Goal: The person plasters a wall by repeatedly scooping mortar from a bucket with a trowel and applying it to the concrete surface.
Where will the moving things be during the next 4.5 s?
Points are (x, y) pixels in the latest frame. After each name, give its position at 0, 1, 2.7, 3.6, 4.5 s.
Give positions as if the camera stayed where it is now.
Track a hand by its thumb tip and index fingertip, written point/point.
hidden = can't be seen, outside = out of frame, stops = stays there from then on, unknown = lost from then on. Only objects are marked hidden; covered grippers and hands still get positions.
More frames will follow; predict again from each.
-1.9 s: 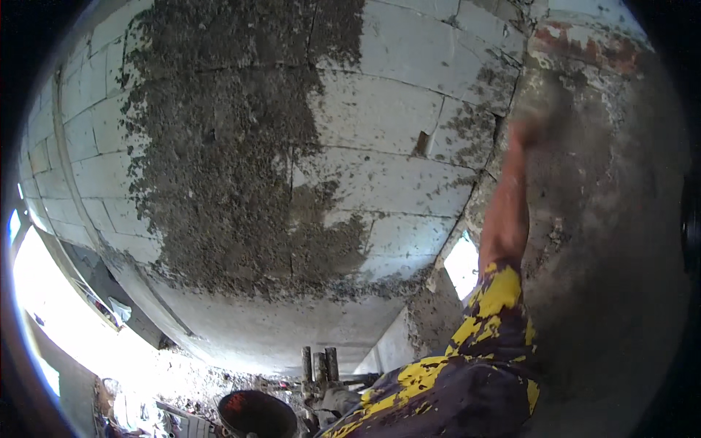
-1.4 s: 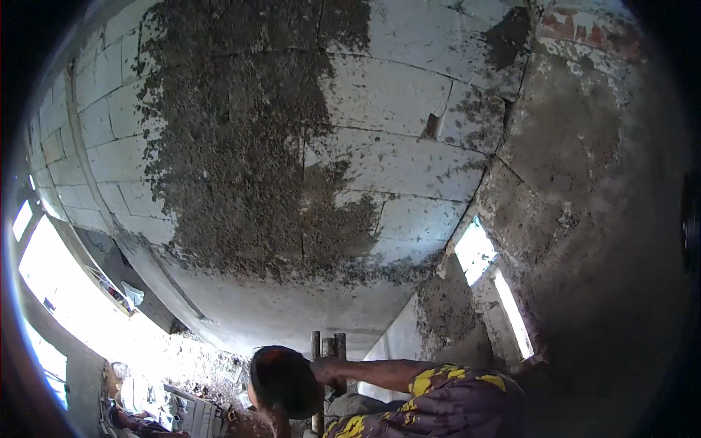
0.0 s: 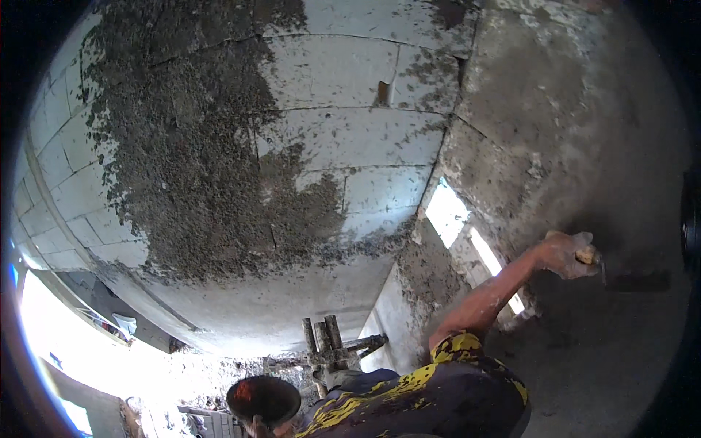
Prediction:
steel trowel with wooden handle: (619, 279) hidden (524, 46) (257, 364) (316, 285)
orange mortar-stained bucket: (264, 402) (276, 364) (246, 396) (248, 388) (269, 338)
left hand: (261, 406)/(255, 400) (275, 379)/(260, 366) (251, 392)/(248, 389) (255, 412)/(242, 404) (270, 369)/(272, 362)
right hand: (582, 219)/(589, 238) (307, 352)/(307, 348) (497, 47)/(498, 54) (268, 364)/(268, 356) (349, 304)/(326, 307)

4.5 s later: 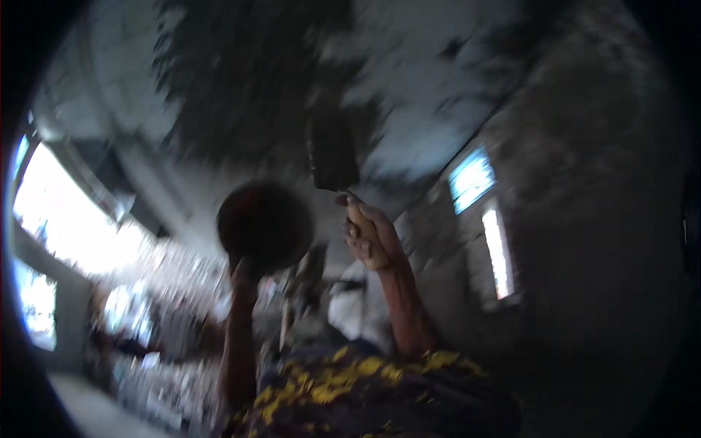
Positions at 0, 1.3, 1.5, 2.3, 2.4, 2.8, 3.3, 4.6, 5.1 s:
steel trowel with wooden handle: (337, 175) (237, 258) (201, 254) (187, 248) (205, 241) (233, 254) (296, 192) (247, 301) (302, 264)
orange mortar-stained bucket: (265, 227) (251, 275) (220, 271) (185, 251) (193, 254) (214, 246) (255, 222) (248, 378) outside
left hand: (253, 259)/(258, 252) (241, 298)/(223, 285) (211, 295)/(197, 284) (180, 281)/(170, 271) (183, 285)/(174, 276) (204, 285)/(197, 274) (228, 258)/(227, 248) (258, 403)/(255, 404) outside
right hand: (363, 205)/(338, 202) (260, 253)/(256, 255) (215, 247)/(212, 243) (202, 258)/(201, 253) (218, 252)/(218, 249) (236, 250)/(241, 256) (314, 209)/(296, 214) (259, 313)/(265, 308) (311, 273)/(313, 270)

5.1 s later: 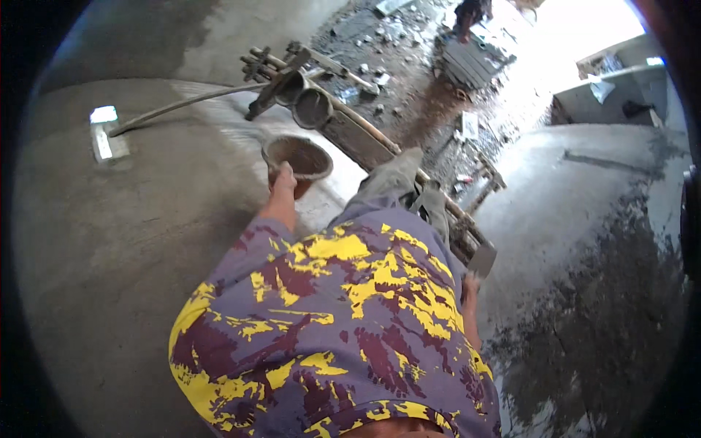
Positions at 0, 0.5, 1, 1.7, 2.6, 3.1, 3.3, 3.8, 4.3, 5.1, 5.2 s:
steel trowel with wooden handle: (480, 266) (504, 211) (372, 114) (324, 117) (362, 119) (425, 157) (418, 167) (428, 193) (446, 224) (448, 218) (449, 218)
orange mortar-stained bucket: (297, 163) (302, 174) (314, 177) (320, 193) (300, 138) (352, 59) (391, 53) (492, 106) stops
grey bucket of mortar: (312, 108) (312, 108) (312, 108) (306, 110) (359, 100) (438, 146) (433, 156) (440, 185) (461, 225) (459, 211) (459, 211)
left hand: (289, 161)/(282, 161) (306, 196)/(297, 192) (319, 205)/(315, 206) (321, 215)/(315, 216) (305, 178)/(300, 177) (334, 114)/(328, 115) (353, 134)/(347, 131) (395, 162)/(390, 157) (406, 177)/(401, 169) (410, 193)/(404, 188) (410, 194)/(404, 188)
right hand: (468, 269)/(467, 270) (495, 232)/(496, 230) (384, 114)/(380, 113) (316, 113)/(317, 110) (363, 122)/(370, 123) (439, 156)/(444, 165) (435, 168)/(436, 179) (429, 196)/(424, 203) (442, 234)/(443, 234) (460, 222)/(457, 225) (463, 221)/(461, 224)

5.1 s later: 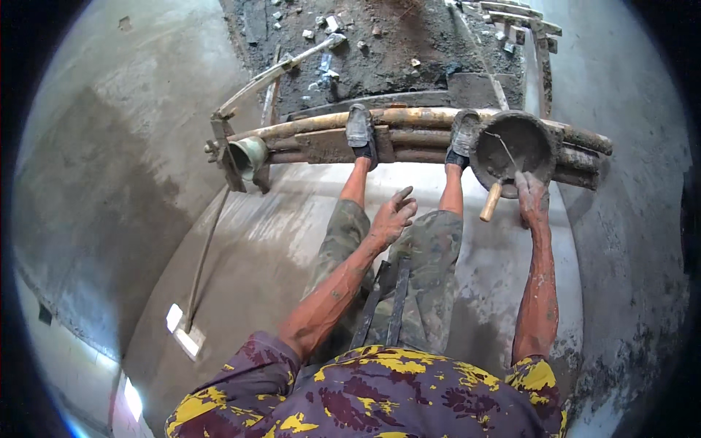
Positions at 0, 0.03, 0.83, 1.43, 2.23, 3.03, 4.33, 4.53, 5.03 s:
steel trowel with wooden handle: (503, 177) (504, 174) (525, 172) (521, 170) (524, 182) (522, 162) (514, 171) (515, 185) (500, 220)
left hand: (413, 201)/(408, 186) (412, 201)/(408, 187) (334, 213)/(331, 199) (358, 200)/(355, 185) (369, 191)/(367, 175) (404, 194)/(401, 179) (347, 172)/(352, 155) (323, 173)/(327, 149) (238, 191)/(230, 167)
right hand: (525, 171)/(526, 173) (529, 167)/(530, 167) (516, 211)/(523, 213) (516, 179)/(512, 179) (518, 208)/(524, 198) (511, 175)/(519, 167) (491, 181)/(497, 176) (488, 193)/(492, 187) (481, 235)/(481, 233)

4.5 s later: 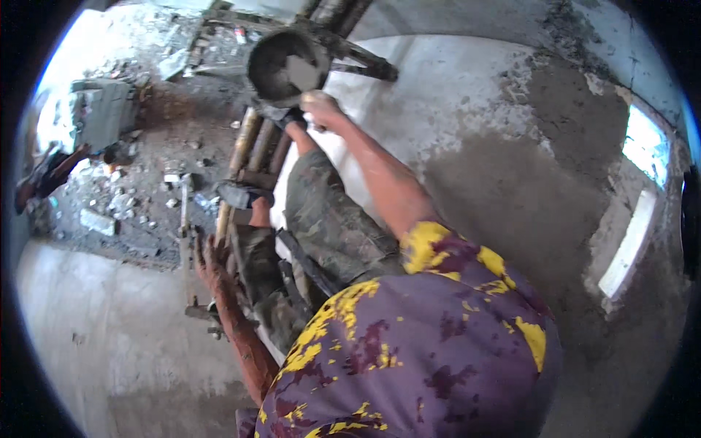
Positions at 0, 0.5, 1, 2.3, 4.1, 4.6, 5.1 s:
steel trowel with wooden handle: (303, 79) (326, 101) (300, 87) (341, 84) (308, 96) (319, 80) (522, 182)
left hand: (208, 243)/(199, 232) (195, 317)/(180, 312) (234, 86)/(216, 70) (266, 96)/(259, 99) (249, 102)/(242, 103) (198, 221)/(188, 216) (176, 235)/(166, 218)
right hand: (303, 107)/(299, 101) (333, 124)/(338, 124) (299, 104)/(300, 99) (343, 105)/(347, 99) (316, 123)/(319, 127) (329, 127)/(334, 117) (522, 170)/(511, 168)

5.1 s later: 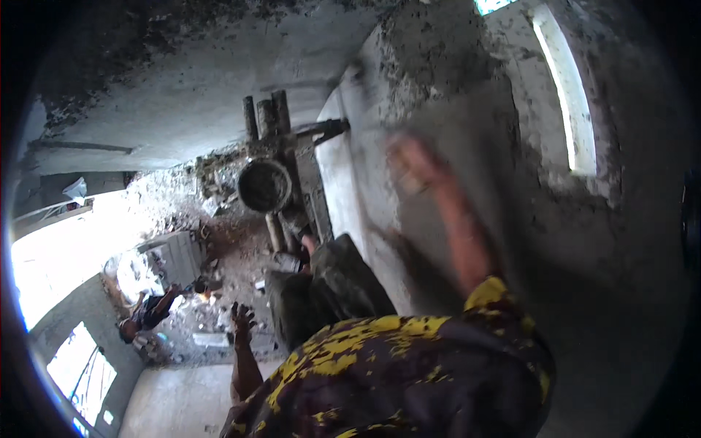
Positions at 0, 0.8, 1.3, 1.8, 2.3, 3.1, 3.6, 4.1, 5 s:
steel trowel with wooden handle: (403, 148) (426, 101) (404, 168) (407, 105) (393, 172) (273, 190) (272, 184) (244, 178) (339, 193)
left hand: (242, 305)/(235, 299) (182, 313)/(175, 306) (219, 415)/(219, 413) (131, 372)/(121, 364) (263, 417)/(263, 415) (296, 363)/(296, 364) unknown
right hand: (389, 142)/(383, 147) (405, 109)/(405, 116) (395, 158)/(402, 159) (390, 119)/(387, 128) (377, 175)/(383, 182) (271, 199)/(277, 202) (284, 209)/(289, 199) (261, 198)/(263, 190) (351, 224)/(356, 221)

